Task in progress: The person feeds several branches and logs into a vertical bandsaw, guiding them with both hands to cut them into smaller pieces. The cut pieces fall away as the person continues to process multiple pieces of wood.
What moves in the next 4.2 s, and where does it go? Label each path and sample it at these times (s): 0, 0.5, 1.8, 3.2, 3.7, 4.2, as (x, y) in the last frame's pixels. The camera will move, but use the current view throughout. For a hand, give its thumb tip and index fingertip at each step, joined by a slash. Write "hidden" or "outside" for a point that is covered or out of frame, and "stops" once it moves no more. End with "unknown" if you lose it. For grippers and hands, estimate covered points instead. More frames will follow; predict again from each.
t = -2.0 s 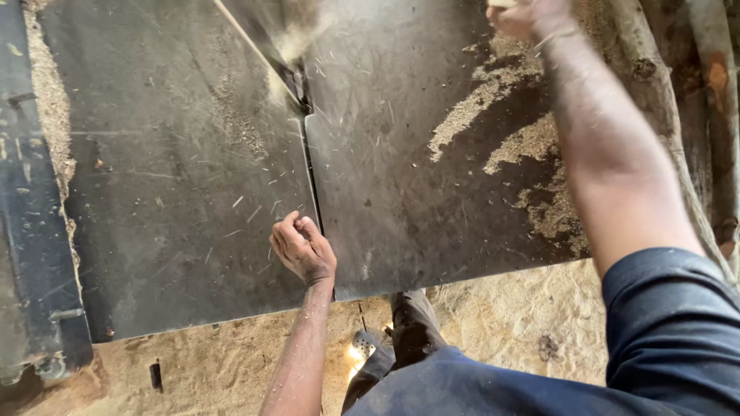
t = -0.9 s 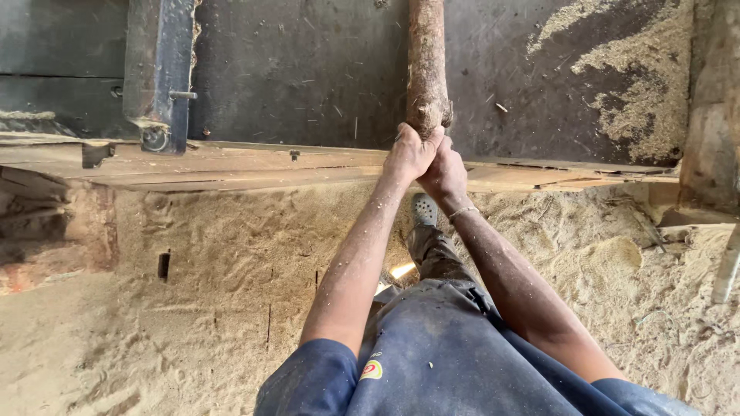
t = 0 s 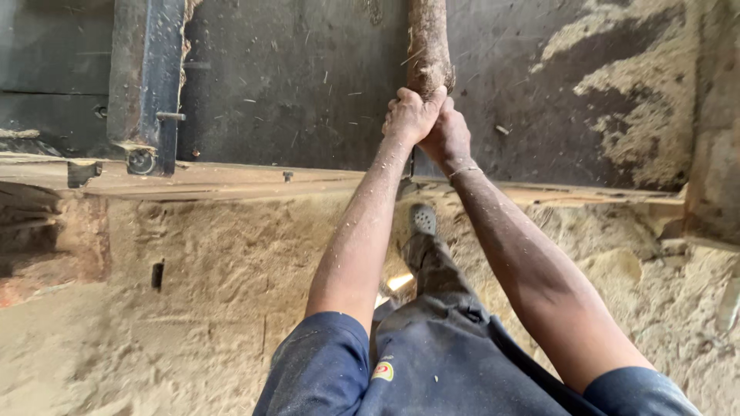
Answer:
reddish-brown log: (429, 49) (428, 77) (437, 37) hidden hidden hidden
curved pale branch: hidden hidden hidden (419, 155) (388, 112) (405, 113)
left hand: (444, 91)/(404, 96) (449, 141)/(420, 122) (465, 105)/(432, 80) (388, 269)/(419, 257) (387, 215)/(405, 200) (404, 207)/(425, 214)
right hand: (410, 122)/(437, 107) (437, 132)/(437, 113) (438, 106)/(460, 79) (394, 244)/(426, 208) (380, 192)/(402, 142) (433, 206)/(455, 169)

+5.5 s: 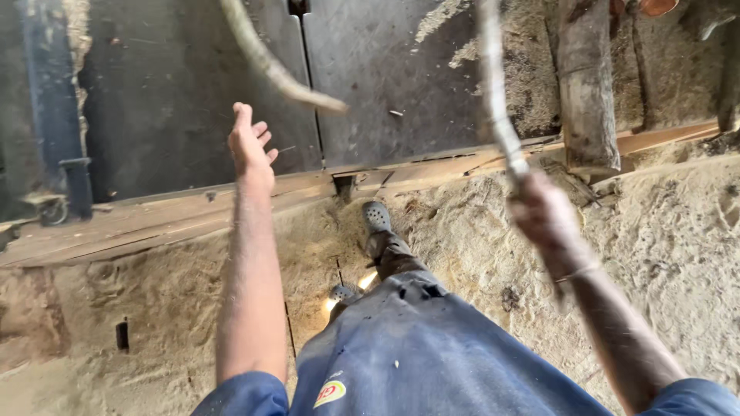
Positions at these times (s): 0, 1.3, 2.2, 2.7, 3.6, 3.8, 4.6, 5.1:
long thin grey branch: (497, 104) (362, 385) (342, 392) (336, 371) (306, 275) (294, 245) (335, 203) (332, 119)
left hand: (251, 111)/(269, 125) (383, 346)/(389, 355) (367, 369)/(374, 371) (357, 349)/(364, 355) (319, 233)/(323, 248) (303, 216)/(311, 231) (363, 233)/(374, 246) (351, 145)/(364, 163)
right hand: (522, 192)/(520, 198) outside outside outside (355, 389)/(345, 359) (342, 354)/(335, 331) (368, 297)/(362, 314) (360, 194)/(352, 212)

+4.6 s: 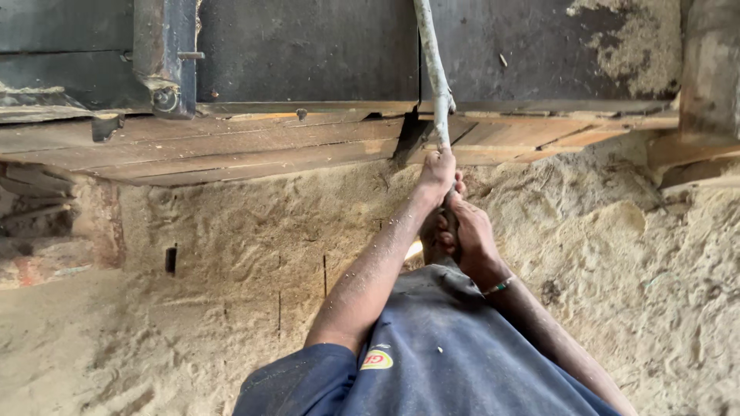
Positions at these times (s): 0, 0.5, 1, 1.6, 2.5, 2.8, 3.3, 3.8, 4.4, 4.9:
long thin grey branch: (439, 98) (441, 29) (463, 14) outside hidden hidden hidden hidden hidden hidden
thick grey log: (711, 69) (711, 69) (711, 69) (662, 86) (546, 90) (480, 131) (482, 164) (544, 182) (369, 204) (356, 253)
left hand: (446, 149)/(453, 165) (444, 67)/(453, 88) (472, 86)/(474, 106) (481, 103)/(476, 96) (466, 172)/(451, 165) (414, 218)/(396, 205) (420, 273)/(413, 249) (528, 321)/(498, 297) (301, 364)/(282, 316) outside/(234, 378)
right hand: (456, 195)/(446, 211) (460, 99)/(448, 116) (482, 116)/(470, 132) (638, 123)/(703, 104) (538, 123)/(537, 132) (404, 238)/(412, 236) (428, 211)/(464, 209) (506, 259)/(519, 239) (367, 263)/(371, 254) (349, 257)/(390, 255)

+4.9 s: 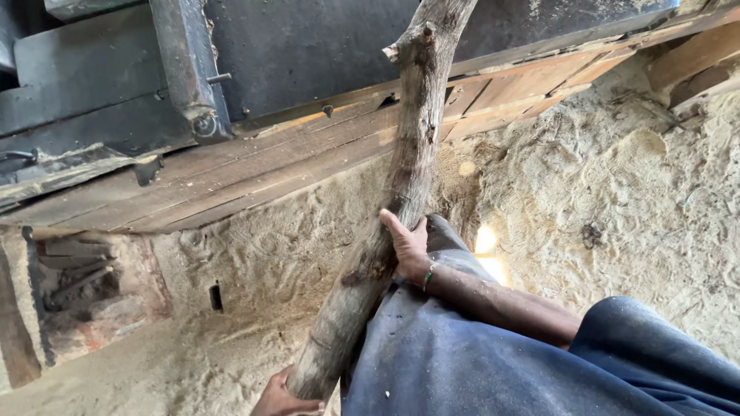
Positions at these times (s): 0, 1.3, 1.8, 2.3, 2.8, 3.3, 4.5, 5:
thick grey log: (387, 225) (374, 128) (369, 102) (357, 76) (320, 35) (376, 43) (411, 22) (413, 2)
left hand: (324, 402)/(299, 363) (320, 281)/(311, 269) (318, 253)/(290, 232) (316, 221)/(287, 211) (323, 154)/(312, 163) (427, 118)/(437, 125) (467, 92)/(455, 92) (471, 77)/(468, 88)
right hand: (384, 211)/(422, 209) (380, 99)/(413, 110) (372, 66)/(412, 80) (362, 38)/(403, 54) (337, 21)/(357, 42) (428, 140)/(428, 129) (459, 150)/(485, 125) (449, 124)/(472, 96)

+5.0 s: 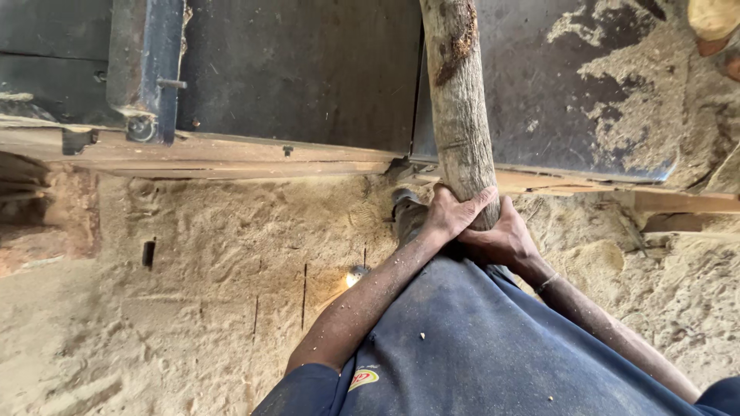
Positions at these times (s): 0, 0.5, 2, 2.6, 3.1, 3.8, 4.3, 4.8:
thick grey log: (461, 110) (482, 71) (429, 96) (429, 59) (425, 64) (426, 47) (426, 28) outside
left hand: (491, 194)/(483, 190) (511, 124)/(496, 127) (422, 182)/(399, 163) (424, 116)/(402, 108) (435, 142)/(395, 126) (436, 109)/(397, 93) (436, 81)/(397, 65) (422, 63)/(394, 44)
right hand: (454, 233)/(484, 206) (486, 158)/(497, 140) (409, 188)/(442, 165) (412, 124)/(445, 110) (449, 114)/(445, 111) (452, 83)/(446, 78) (455, 60)/(446, 54) (469, 33)/(462, 30)

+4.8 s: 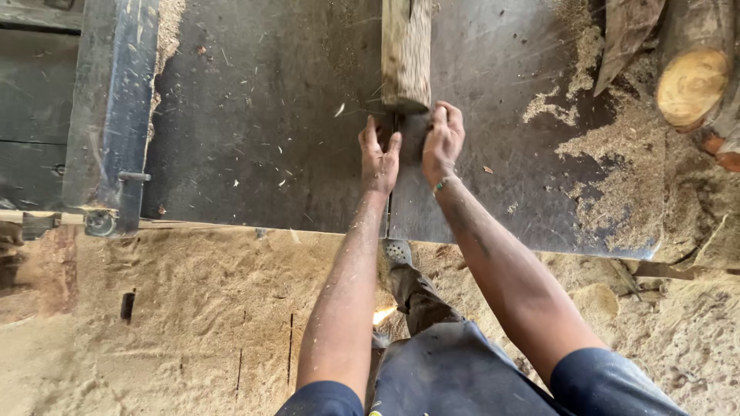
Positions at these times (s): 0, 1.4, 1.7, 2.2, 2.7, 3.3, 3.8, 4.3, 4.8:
thick grey log: (406, 52) hidden hidden (606, 104) stops
knotty log piece with branch stubs: hidden (478, 138) (418, 175) (403, 131) (405, 105) (408, 96) (408, 79) (406, 71) (394, 62)
left hand: (398, 135)/(371, 115) (434, 239)/(428, 216) (409, 302)/(397, 264) (389, 241)/(382, 236) (390, 203)/(367, 201) (389, 175)/(375, 171) (389, 147)/(377, 140) (383, 124)/(375, 121) (387, 108)/(366, 105)
right hand: (443, 108)/(436, 104) (430, 242)/(446, 230) (409, 240)/(457, 215) (377, 190)/(437, 155) (381, 156)/(437, 131) (386, 163)/(402, 143) (386, 128)/(402, 108) (385, 104)/(399, 88) (405, 125)/(400, 112)

